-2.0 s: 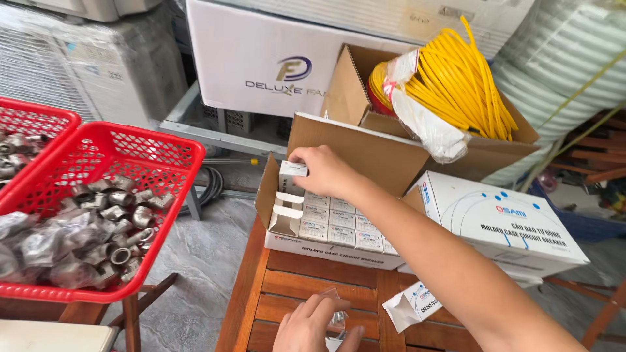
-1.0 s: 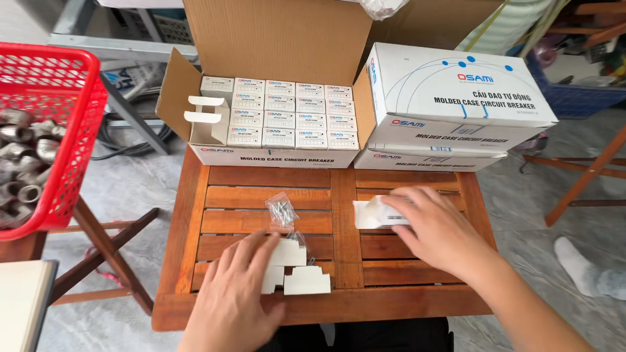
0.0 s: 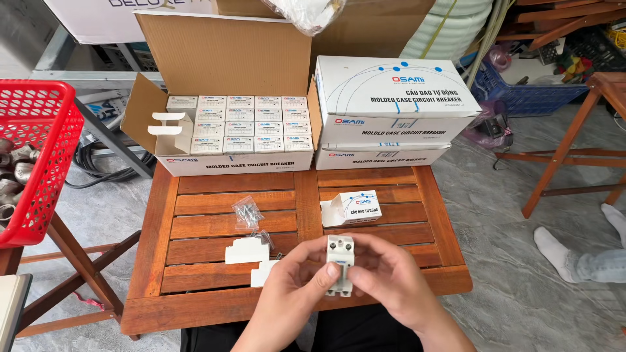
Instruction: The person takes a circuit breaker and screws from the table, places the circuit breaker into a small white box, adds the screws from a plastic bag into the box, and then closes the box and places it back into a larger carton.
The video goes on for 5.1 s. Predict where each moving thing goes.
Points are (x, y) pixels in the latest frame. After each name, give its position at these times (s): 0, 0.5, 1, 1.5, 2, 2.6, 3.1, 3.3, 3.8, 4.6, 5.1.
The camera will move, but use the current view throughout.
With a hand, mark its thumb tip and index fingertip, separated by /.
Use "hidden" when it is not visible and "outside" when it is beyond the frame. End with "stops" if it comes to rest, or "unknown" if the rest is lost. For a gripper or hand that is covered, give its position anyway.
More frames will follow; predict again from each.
white circuit breaker: (339, 264) (347, 265) (348, 256) (353, 257) (361, 259) (354, 257) (359, 266) (356, 264) (356, 261) (352, 257) (355, 265)
left hand: (335, 268)/(341, 241) (335, 261)/(328, 238) (344, 259)/(349, 232) (354, 286)/(343, 224) (358, 276)/(356, 240) (348, 265)/(341, 228) (368, 283)/(357, 241) (365, 291)/(352, 232) (368, 279)/(350, 239) (357, 276)/(345, 240) (331, 253)/(348, 242)
right hand: (347, 268)/(337, 241) (352, 283)/(342, 251) (346, 282)/(344, 240) (376, 268)/(354, 238) (368, 279)/(355, 230) (364, 294)/(356, 225) (355, 281)/(352, 250) (375, 259)/(354, 237) (356, 278)/(352, 244) (350, 270)/(361, 238) (359, 280)/(364, 247)

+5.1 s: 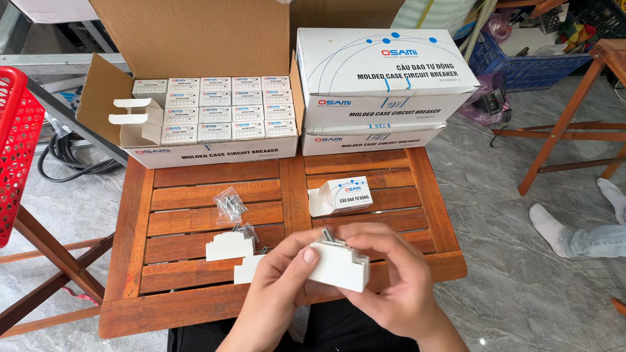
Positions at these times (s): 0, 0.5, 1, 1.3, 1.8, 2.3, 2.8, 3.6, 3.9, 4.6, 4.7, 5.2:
small white OSAMI box: (345, 195) (345, 195) (345, 195) (345, 195) (345, 195) (345, 195) (345, 195) (354, 195) (368, 210) (361, 219) (362, 231) (371, 225)
white circuit breaker: (337, 264) (333, 255) (333, 266) (331, 256) (318, 271) (329, 281) (333, 256) (408, 205) (393, 203) (398, 220) (389, 217) (382, 228)
left hand: (312, 250)/(332, 236) (349, 291)/(322, 219) (331, 261)/(339, 237) (338, 294)/(326, 221) (305, 234)/(326, 230) (326, 239)/(337, 253) (321, 224)/(325, 230) (333, 215)/(329, 214) (345, 224)/(342, 223) (356, 236)/(359, 242) (346, 230)/(354, 245) (349, 226)/(359, 238)
right hand: (342, 281)/(347, 244) (366, 261)/(351, 214) (342, 280)/(335, 249) (357, 265)/(343, 227) (319, 285)/(318, 253) (337, 274)/(331, 258) (328, 286)/(348, 237) (419, 212)/(405, 202) (404, 207)/(388, 197) (410, 233)/(402, 202) (403, 224)/(391, 199) (394, 237)/(376, 207)

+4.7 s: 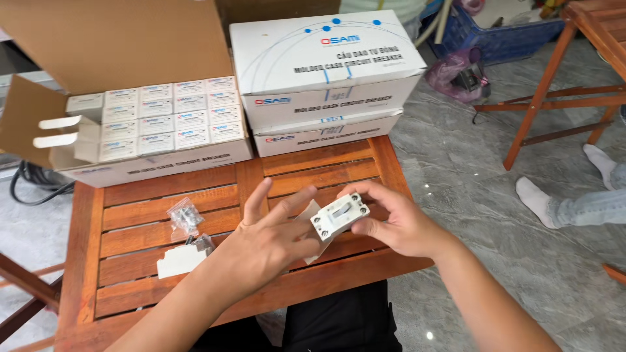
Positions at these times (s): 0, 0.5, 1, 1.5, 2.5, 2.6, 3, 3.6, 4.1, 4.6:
small white OSAMI box: (315, 233) (327, 225) (326, 225) (324, 235) stops
white circuit breaker: (339, 216) (334, 228) stops
small plastic bag of screws: (185, 217) (185, 217) (185, 217) (183, 213) (280, 232) (278, 237) (285, 237) (323, 317) (337, 302) (335, 292)
left hand: (295, 234)/(303, 250) (298, 230)/(308, 242) (299, 236)/(306, 232) (187, 229)/(172, 229) (228, 209)/(240, 231) (250, 238)/(264, 227) (271, 241)/(273, 246) (320, 316)/(319, 319) (342, 307)/(332, 307) (348, 296)/(344, 284)
right hand: (350, 224)/(339, 197) (344, 238)/(322, 208) (336, 244)/(322, 227) (344, 275)/(337, 270) (283, 224)/(281, 223) (281, 232)/(280, 233) (284, 230)/(278, 226) (326, 309)/(325, 312) (341, 292)/(339, 294) (346, 287)/(345, 288)

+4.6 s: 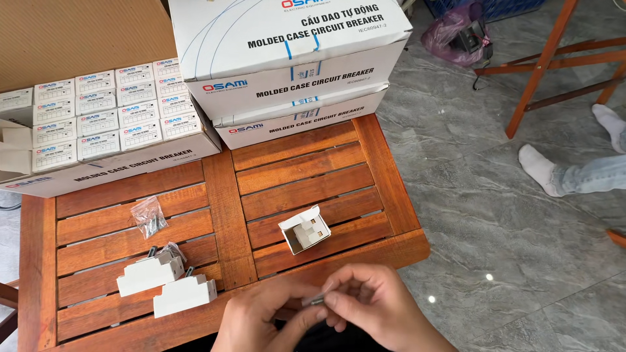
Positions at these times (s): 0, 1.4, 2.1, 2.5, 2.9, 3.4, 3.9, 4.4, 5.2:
small white OSAMI box: (304, 231) (297, 225) (305, 229) (304, 233) (304, 230) (301, 234) (107, 92) outside outside
left hand: (327, 307)/(323, 293) (296, 260)/(285, 241) (287, 254)/(286, 231) (291, 257)/(281, 250) (285, 252)/(286, 242) (270, 268)/(273, 248) (53, 272)/(53, 262) (69, 276)/(66, 278) (88, 278)/(90, 277)
right hand: (325, 296)/(324, 296) (297, 225)/(293, 233) (325, 221)/(313, 219) (314, 242)/(304, 228) (314, 243)/(305, 239) (303, 252)/(302, 244) (80, 114)/(35, 65) outside outside

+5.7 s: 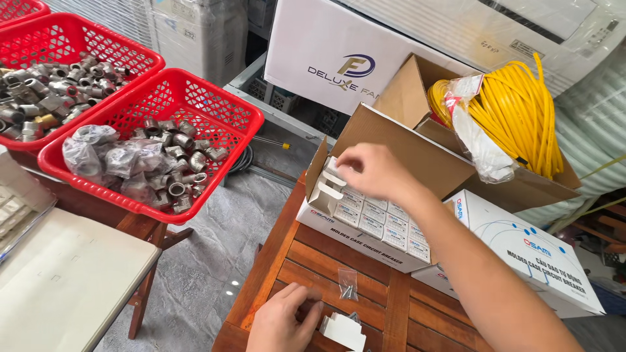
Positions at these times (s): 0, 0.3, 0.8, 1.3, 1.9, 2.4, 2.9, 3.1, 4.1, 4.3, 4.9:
small white OSAMI box: (335, 168) (329, 181) stops
white circuit breaker: (343, 331) (343, 331) (343, 331) (343, 331) (372, 332) outside outside outside outside outside outside
small white OSAMI box: (326, 198) (325, 197) (341, 193) (436, 320) stops
small white OSAMI box: (333, 181) (343, 178) (367, 170) outside outside stops
left hand: (317, 303)/(320, 301) (318, 304)/(318, 303) (318, 308)/(317, 307) outside/(352, 307) outside/(384, 320) outside outside outside outside outside outside
right hand: (340, 168)/(336, 170) (325, 199)/(331, 196) (391, 170)/(382, 176) outside outside outside outside outside outside outside outside

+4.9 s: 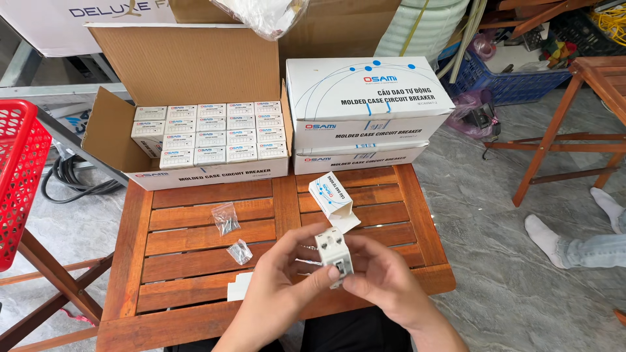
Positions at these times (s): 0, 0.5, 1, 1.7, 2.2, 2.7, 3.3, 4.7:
white circuit breaker: (335, 256) (332, 257) (332, 258) (341, 262) (344, 259) (338, 256) (344, 259) (388, 273)
small white OSAMI box: (307, 250) (307, 250) (307, 250) (307, 250) (307, 250) (307, 250) hidden (329, 255)
left hand: (337, 270)/(329, 228) (334, 270)/(324, 234) (333, 265)/(323, 235) (335, 263)/(338, 239) (344, 270)/(340, 240) (342, 277)/(328, 226) (322, 264)/(346, 250) (318, 279)/(337, 257)
right hand: (343, 278)/(335, 242) (341, 271)/(334, 233) (335, 286)/(340, 232) (346, 273)/(347, 245) (347, 279)/(347, 235) (350, 264)/(348, 240) (370, 260)/(344, 232) (407, 275)/(387, 252)

